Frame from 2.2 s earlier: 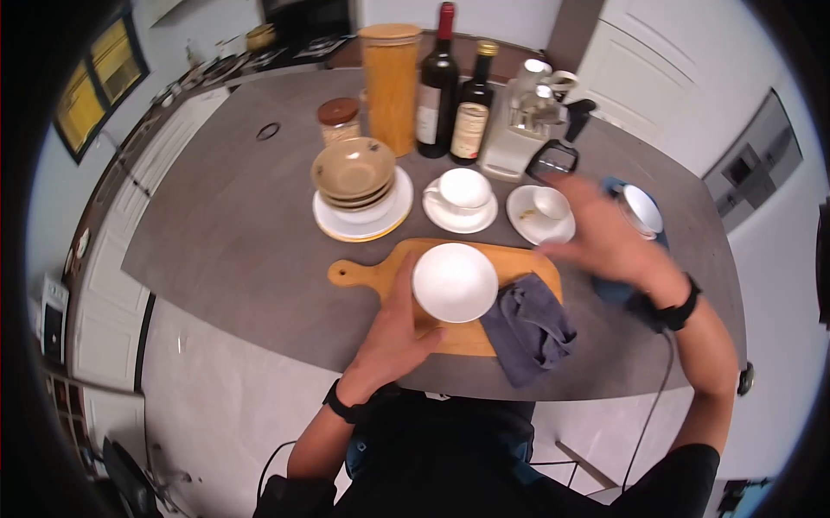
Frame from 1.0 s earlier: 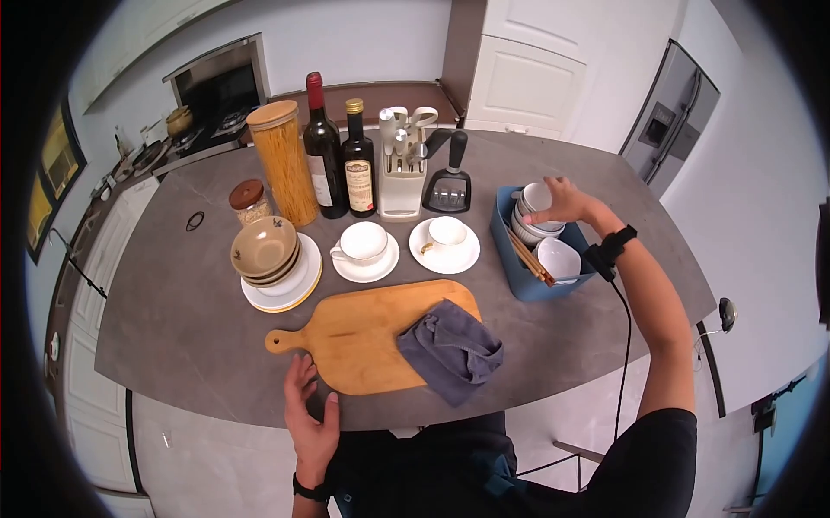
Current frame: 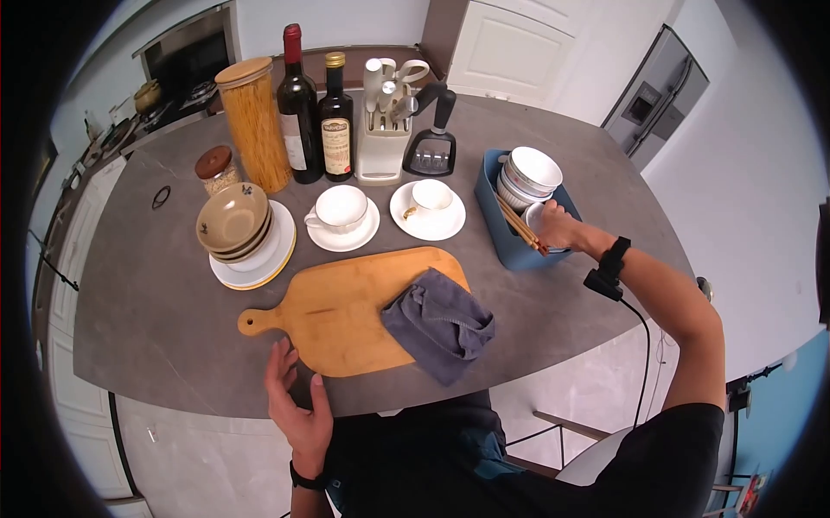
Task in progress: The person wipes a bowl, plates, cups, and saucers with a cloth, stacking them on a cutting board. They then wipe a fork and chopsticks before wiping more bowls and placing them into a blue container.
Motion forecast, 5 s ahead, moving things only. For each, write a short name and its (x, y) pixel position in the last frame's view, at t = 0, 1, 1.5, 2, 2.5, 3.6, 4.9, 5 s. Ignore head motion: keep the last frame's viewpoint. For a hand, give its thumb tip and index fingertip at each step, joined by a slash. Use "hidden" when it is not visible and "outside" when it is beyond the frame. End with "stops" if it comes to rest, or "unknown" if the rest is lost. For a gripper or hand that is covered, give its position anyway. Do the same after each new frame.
dark gray cloth: (440, 324) (440, 324) (476, 323) (470, 327) (470, 327) (446, 319) (370, 422) (361, 433)
small white square dish: (537, 220) (385, 249) (407, 250) (416, 247) (417, 245) (346, 386) (350, 425) (344, 414)
left hand: (312, 377)/(275, 344) (338, 385)/(317, 352) (464, 382)/(472, 344) (449, 384)/(454, 343) (412, 376)/(404, 334) (299, 389)/(342, 343) (331, 439)/(354, 385) (310, 439)/(338, 378)
right hand: (529, 251)/(552, 211) (396, 295)/(401, 218) (409, 295)/(419, 224) (428, 283)/(413, 212) (435, 279)/(415, 210) (461, 360)/(461, 315) (383, 472)/(373, 435) (377, 483)/(367, 447)

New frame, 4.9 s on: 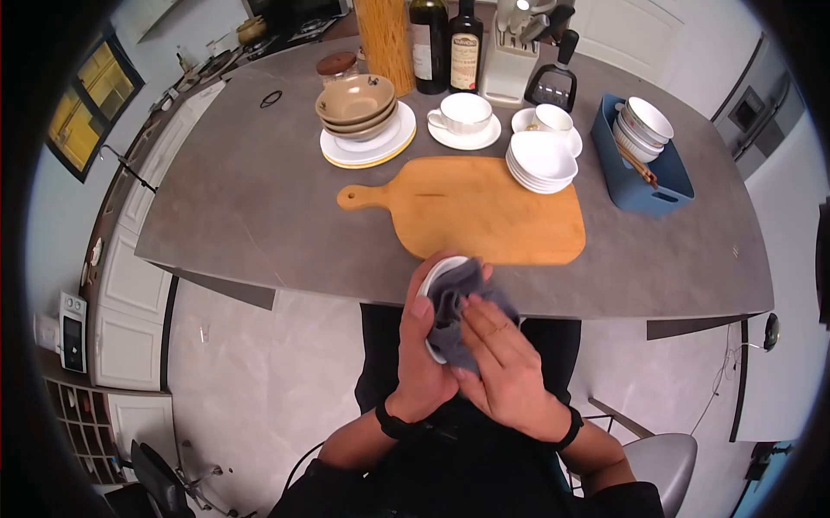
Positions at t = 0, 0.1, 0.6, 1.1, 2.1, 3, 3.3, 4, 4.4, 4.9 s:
dark gray cloth: (458, 308) (444, 318) (424, 334) (580, 253) (493, 258) (581, 248) (584, 249) (586, 246) (644, 238) (570, 228)
small white square dish: (441, 291) (436, 274) (410, 277) (532, 278) (481, 223) (477, 191) (496, 199) (480, 193) stops
small white square dish: (542, 157) (542, 157) (542, 157) (542, 157) (542, 157) (542, 157) (542, 157) (545, 158) (554, 181) (536, 257)
left hand: (416, 296)/(455, 254) (392, 290)/(441, 244) (363, 275)/(431, 251) (499, 308)/(507, 286) (452, 298)/(471, 264) (437, 234)/(456, 216) (451, 233)/(474, 211) (535, 185)/(550, 168) (552, 201)/(548, 181) (518, 299)/(511, 285)
right hand: (452, 371)/(458, 320) (441, 382)/(447, 332) (430, 370)/(429, 335) (583, 269)/(566, 254) (453, 314)/(455, 264) (608, 239)/(590, 244) (608, 240)/(592, 253) (612, 238)/(595, 251) (674, 263)/(641, 215) (598, 212)/(552, 202)

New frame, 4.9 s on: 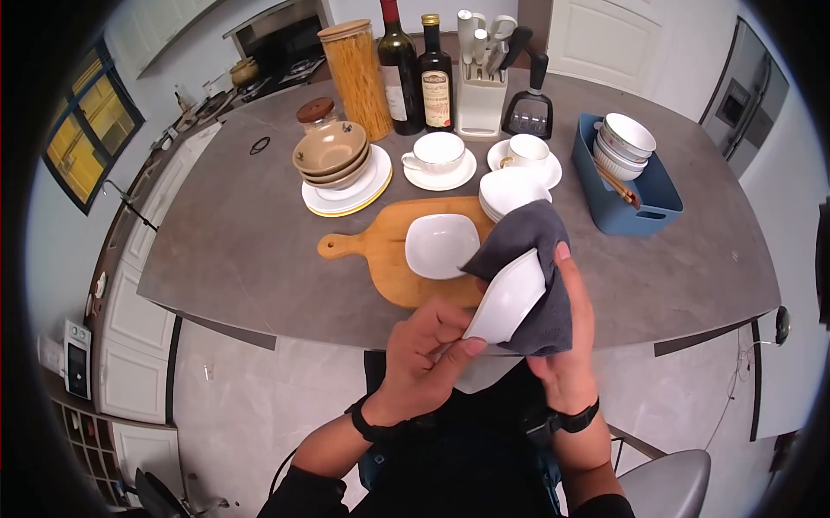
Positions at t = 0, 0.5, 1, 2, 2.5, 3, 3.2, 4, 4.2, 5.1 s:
dark gray cloth: (539, 265) (524, 357) (537, 380) (467, 340) (558, 284) (550, 282) stops
small white square dish: (507, 298) (510, 282) (509, 317) (445, 324) (390, 242) (446, 228) (445, 236) stops
left hand: (482, 345)/(473, 331) (477, 338)/(494, 321) (503, 383)/(504, 365) (469, 383)/(447, 280) (344, 220)/(379, 215) (450, 255)/(433, 198) (447, 265)/(428, 199) (448, 282)/(445, 201) (451, 282)/(445, 201) (467, 263)/(448, 179)
right hand: (566, 247)/(518, 241) (579, 293)/(500, 280) (569, 313)/(503, 304) (445, 410)/(458, 357) (558, 299)/(563, 287) (552, 298)/(555, 287) stops

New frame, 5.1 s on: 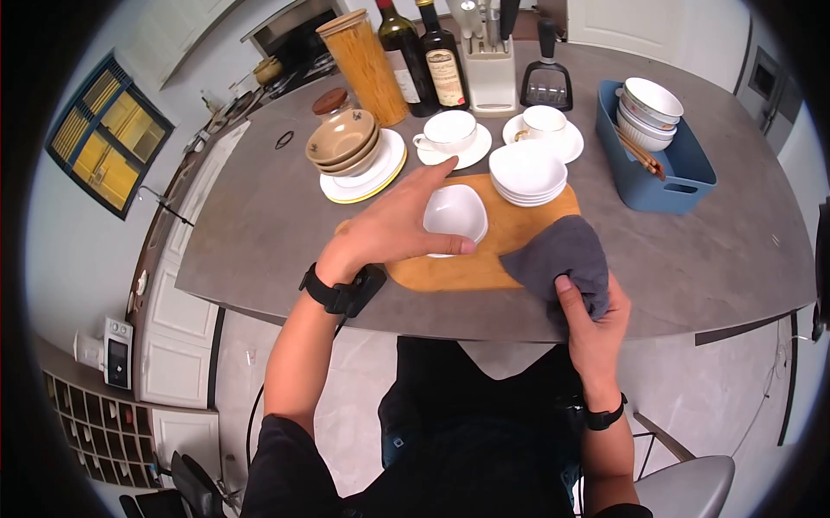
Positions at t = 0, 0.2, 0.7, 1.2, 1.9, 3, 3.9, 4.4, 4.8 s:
dark gray cloth: (563, 260) (562, 260) (569, 258) (570, 309) (436, 348) (548, 306) (590, 266) stops
small white square dish: (528, 168) (528, 168) (529, 163) (522, 314) hidden (463, 363) (442, 213) (449, 214) (452, 217)
left hand: (470, 244)/(450, 157) (502, 198)/(501, 149) (495, 189)/(502, 179) (487, 378)/(478, 237) (462, 408)/(462, 309) (415, 391)/(486, 311) (448, 254)/(424, 191) (454, 254)/(449, 177) (452, 261)/(459, 178)
right hand: (561, 278)/(566, 267) (561, 279)/(565, 267) (569, 274)/(568, 266) (542, 307)/(536, 273) (447, 410)/(441, 368) (545, 337)/(559, 314) (599, 262)/(603, 247) (601, 263)/(603, 247) unknown

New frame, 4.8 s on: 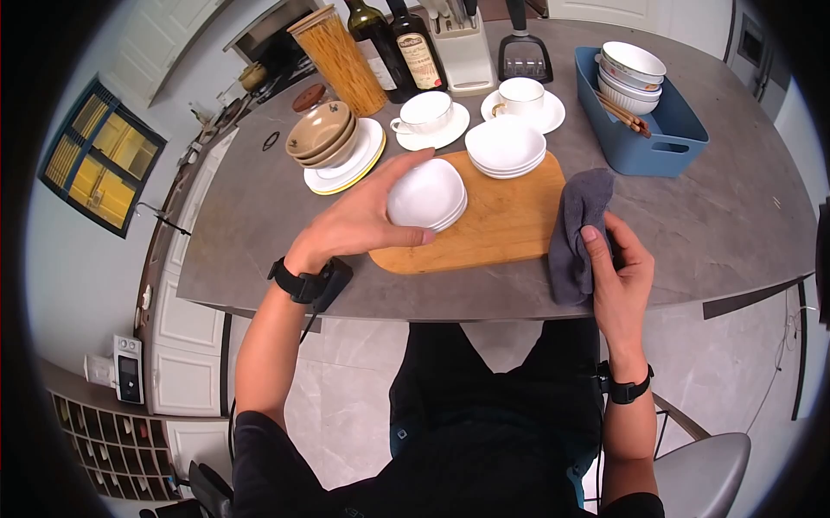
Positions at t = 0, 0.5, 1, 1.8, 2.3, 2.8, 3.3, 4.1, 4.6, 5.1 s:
dark gray cloth: (578, 232) (579, 231) (576, 232) (488, 229) (521, 337) (525, 361) (518, 328) (460, 330) (592, 238) (588, 238)
small white square dish: (504, 144) (504, 144) (517, 139) (481, 300) (518, 254) (500, 296) (460, 341) (409, 342) (383, 188) (419, 186)
left hand: (429, 238)/(432, 154) (442, 231)/(444, 144) (503, 168)/(505, 156) (460, 320)/(473, 302) (459, 309)/(485, 296) (491, 364)/(393, 227) (472, 418)/(462, 274) (432, 407)/(445, 275) (420, 226)/(369, 156) (430, 229)/(403, 153)

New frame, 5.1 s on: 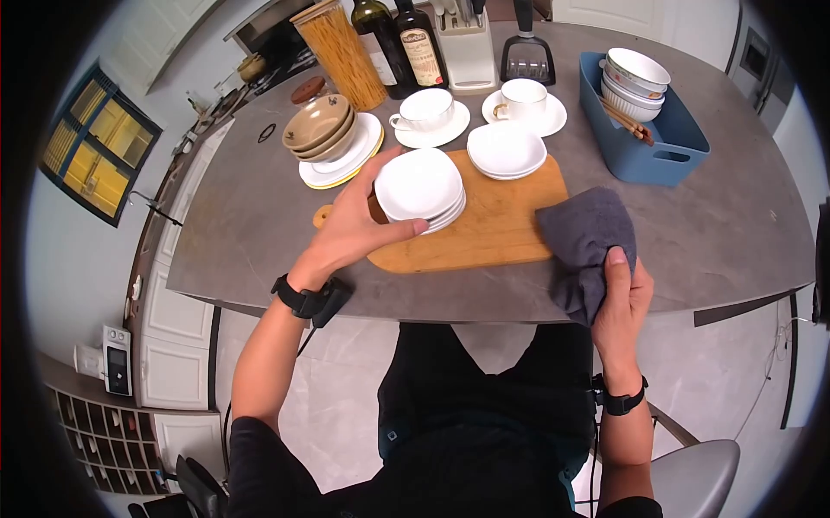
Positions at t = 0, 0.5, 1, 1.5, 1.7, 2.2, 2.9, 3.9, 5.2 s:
dark gray cloth: (587, 243) (586, 244) (585, 243) (636, 220) (567, 217) (531, 317) (557, 296) (612, 228) (553, 329)
small white square dish: (506, 148) (506, 148) (516, 147) (530, 129) (530, 158) (528, 238) (474, 233) (428, 176) (404, 193)
small white square dish: hidden hidden hidden (500, 152) (500, 152) (500, 152) (500, 152) (500, 152) (555, 243)
left hand: (428, 228)/(402, 150) (421, 234)/(415, 149) (493, 179)/(499, 170) (511, 152)/(507, 141) (539, 281)/(549, 262) (486, 306)/(520, 286) (448, 301)/(468, 267) (420, 231)/(451, 191) (504, 307)/(540, 281)
right hand: (616, 249)/(592, 258) (615, 250)/(588, 254) (613, 244)/(586, 249) (653, 237)/(619, 216) (565, 248)/(578, 188) (565, 253)/(507, 230) (604, 244)/(550, 223) (608, 232)/(606, 216) (603, 246)/(541, 225)

